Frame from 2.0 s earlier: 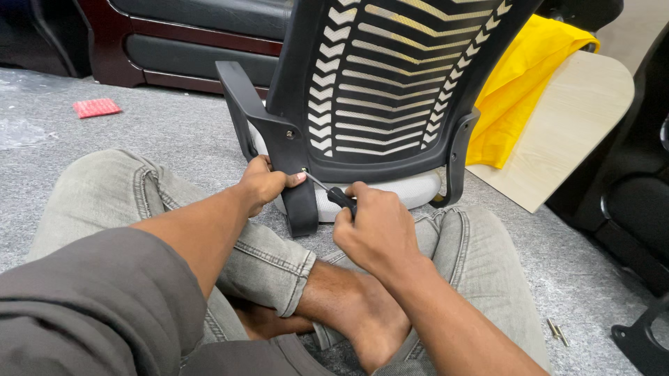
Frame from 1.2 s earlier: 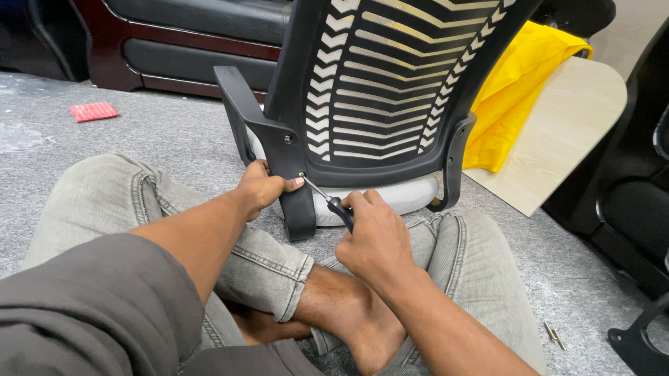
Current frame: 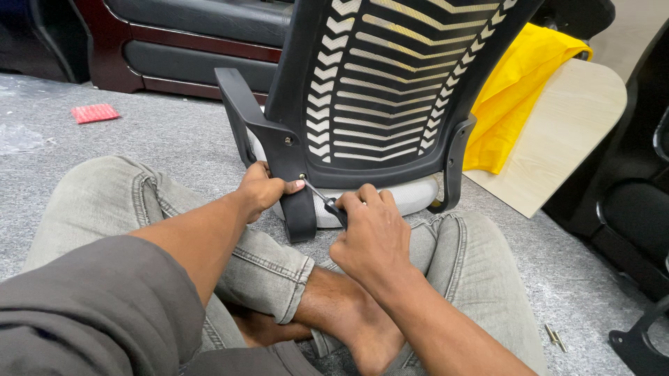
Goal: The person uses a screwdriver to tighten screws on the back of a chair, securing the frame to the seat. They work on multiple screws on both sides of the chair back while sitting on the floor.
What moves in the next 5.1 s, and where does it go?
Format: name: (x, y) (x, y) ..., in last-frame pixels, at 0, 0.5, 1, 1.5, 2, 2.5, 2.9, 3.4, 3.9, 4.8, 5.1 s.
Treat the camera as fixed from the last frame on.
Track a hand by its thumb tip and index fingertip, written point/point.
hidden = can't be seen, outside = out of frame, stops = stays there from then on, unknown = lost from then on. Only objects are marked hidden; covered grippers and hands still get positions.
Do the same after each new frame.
right hand: (347, 234)/(342, 205) (347, 229)/(328, 206) (346, 237)/(335, 208) (337, 218)/(336, 198) (335, 221)/(338, 201) (339, 230)/(335, 208) (349, 225)/(332, 208) (341, 214)/(342, 198) (342, 220)/(345, 201) (353, 231)/(334, 206) (340, 219)/(346, 204)

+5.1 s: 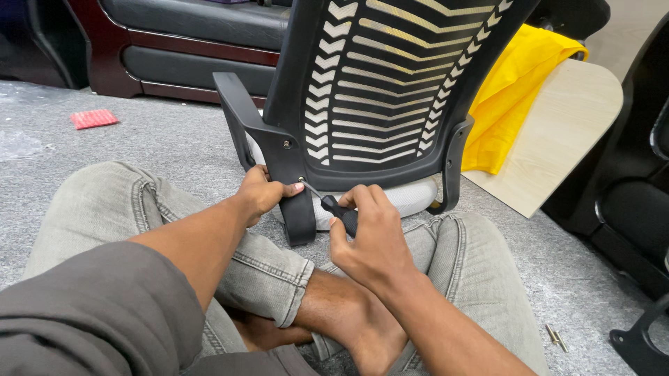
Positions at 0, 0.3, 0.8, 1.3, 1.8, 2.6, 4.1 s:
right hand: (338, 221)/(345, 206) (351, 228)/(334, 210) (351, 230)/(334, 211) (342, 225)/(342, 205) (341, 215)/(343, 201) (343, 230)/(335, 209) (340, 226)/(346, 201)

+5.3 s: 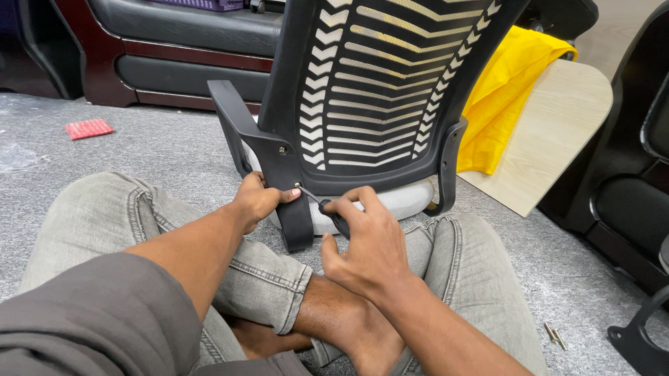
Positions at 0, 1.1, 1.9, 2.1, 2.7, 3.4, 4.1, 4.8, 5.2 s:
black-handled screwdriver: (329, 210) (331, 208) (333, 208) (330, 207) (322, 211) (330, 208) (325, 209) (328, 205) (341, 199)
left hand: (297, 193)/(273, 180) (297, 193)/(273, 180) (297, 193)/(273, 181) (297, 193)/(274, 181) (297, 193)/(274, 181) (298, 192)/(274, 181) (297, 192)/(274, 180) (306, 171)/(279, 189) (309, 166)/(280, 186)
right hand: (334, 239)/(333, 216) (338, 229)/(339, 205) (341, 225)/(341, 208) (349, 231)/(331, 223) (342, 243)/(317, 233) (354, 236)/(332, 213) (330, 234)/(330, 209) (347, 222)/(332, 216) (358, 216)/(347, 207)

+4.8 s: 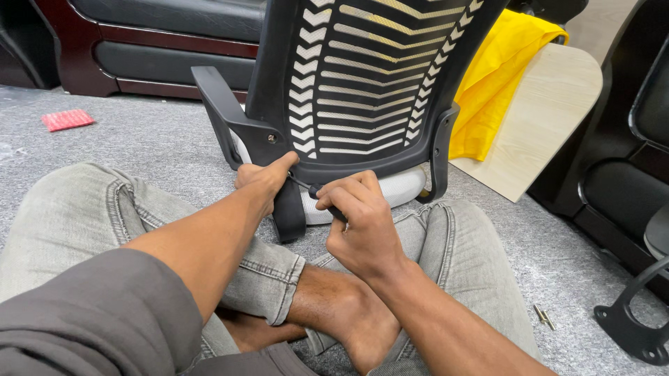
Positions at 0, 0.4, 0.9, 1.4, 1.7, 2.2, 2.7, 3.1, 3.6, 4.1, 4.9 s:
black-handled screwdriver: (318, 194) (331, 188) (350, 179) (332, 169) (322, 165) (327, 173) (363, 166) (373, 167) (381, 170) (403, 159) (475, 152)
black office chair with slatted back: (358, 110) (357, 109) (359, 109) (360, 109) (360, 109) (360, 108) (361, 107) (347, 102) (316, 100) (317, 100) (350, 104)
left hand: (296, 160)/(269, 180) (299, 155)/(270, 176) (300, 162)/(278, 180) (299, 162)/(275, 177) (302, 161)/(272, 178) (301, 160)/(267, 176) (299, 163)/(274, 178) (274, 158)/(247, 171) (228, 150)/(205, 160) (230, 159)/(174, 157) (299, 184)/(297, 151)
right hand: (338, 211)/(322, 206) (350, 205)/(338, 196) (352, 187)/(371, 178) (333, 171)/(346, 161) (324, 168)/(329, 158) (335, 182)/(340, 172) (369, 173)/(374, 165) (378, 177)/(385, 165) (384, 179)/(389, 169) (403, 171)/(412, 159) (474, 163)/(479, 167)

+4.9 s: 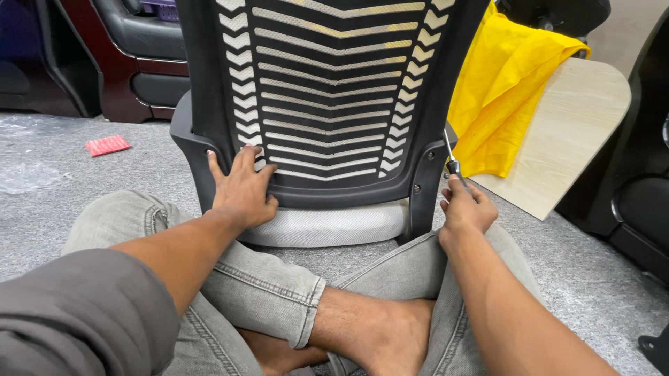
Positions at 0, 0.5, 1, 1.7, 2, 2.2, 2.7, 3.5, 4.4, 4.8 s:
black-handled screwdriver: (454, 167) (447, 180) (440, 189) (439, 187) (442, 180) (444, 178) (447, 176) (450, 174) (441, 165) (428, 171)
left hand: (271, 200)/(271, 167) (290, 221)/(302, 187) (280, 197)/(295, 179) (332, 194)/(325, 157) (359, 204)/(357, 165) (361, 202)/(349, 164) (356, 190)/(351, 169) (357, 189)/(321, 213) (344, 189)/(332, 206) (347, 193)/(342, 215)
right hand: (453, 178)/(459, 182) (434, 185)/(432, 190) (429, 189)/(420, 198) (423, 190)/(421, 201) (424, 192)/(419, 200) (427, 193)/(422, 199) (430, 191)/(425, 195) (424, 193)/(430, 195) (415, 199)/(438, 189) (417, 200)/(439, 188)

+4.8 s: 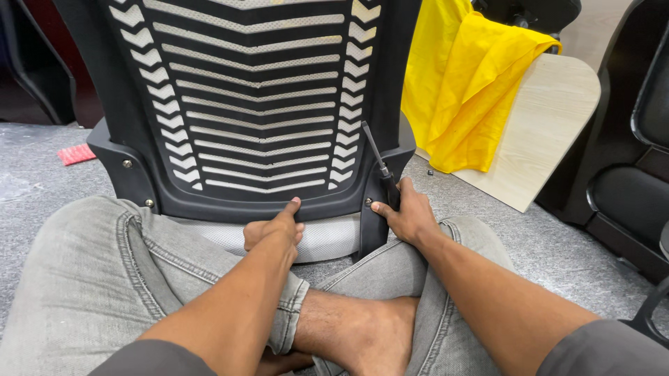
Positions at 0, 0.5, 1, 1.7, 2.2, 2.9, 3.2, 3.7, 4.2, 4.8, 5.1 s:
black-handled screwdriver: (385, 173) (390, 169) (409, 183) (402, 211) (403, 213) (399, 220) (399, 217) (401, 205) (403, 204) (399, 196) (404, 191)
left hand: (296, 201)/(291, 226) (359, 215)/(347, 172) (375, 229)/(344, 178) (373, 228)/(340, 178) (371, 230)/(339, 167) (373, 222)/(341, 169) (376, 216)/(341, 172) (374, 218)/(341, 168) (375, 219)/(340, 165) (373, 218)/(341, 156) (372, 216)/(339, 159)
right hand: (373, 206)/(398, 192) (379, 199)/(403, 193) (395, 200)/(409, 220) (404, 229)/(399, 251) (406, 228)/(398, 246) (411, 229)/(399, 249) (414, 231)/(397, 243) (412, 205)/(400, 215) (414, 204)/(402, 213) (412, 199)/(401, 209) (411, 188)/(405, 198)

